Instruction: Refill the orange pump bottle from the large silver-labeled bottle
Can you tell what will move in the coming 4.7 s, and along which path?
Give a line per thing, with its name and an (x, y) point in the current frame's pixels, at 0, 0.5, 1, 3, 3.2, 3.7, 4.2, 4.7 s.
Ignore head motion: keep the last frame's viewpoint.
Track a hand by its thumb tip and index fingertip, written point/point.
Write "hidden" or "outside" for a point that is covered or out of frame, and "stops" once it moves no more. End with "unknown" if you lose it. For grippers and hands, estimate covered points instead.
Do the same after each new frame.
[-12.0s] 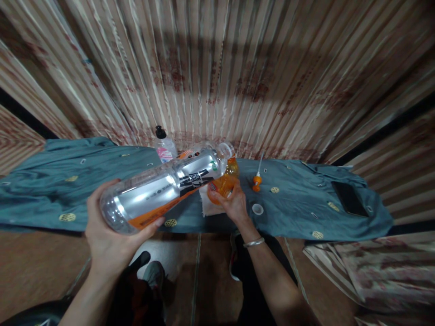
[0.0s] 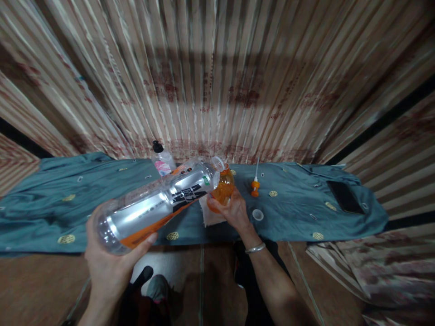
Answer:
large clear bottle with silver label: (158, 206) (159, 205) (160, 205) (166, 204) stops
left hand: (154, 231)/(110, 201) (157, 228)/(116, 203) (156, 228)/(119, 206) (158, 228)/(123, 204) (156, 229)/(123, 204) (158, 228)/(127, 203) stops

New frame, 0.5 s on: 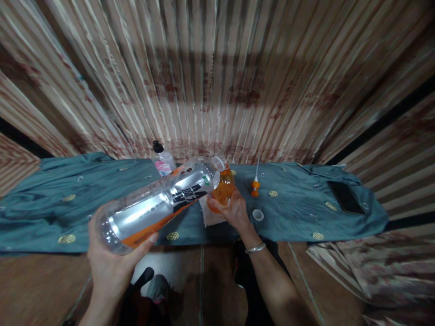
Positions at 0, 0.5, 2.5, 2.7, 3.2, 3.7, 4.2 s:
large clear bottle with silver label: (160, 206) (161, 205) (166, 204) stops
left hand: (157, 228)/(116, 203) (156, 228)/(119, 206) (158, 228)/(123, 204) (156, 229)/(123, 204) (158, 228)/(127, 204) stops

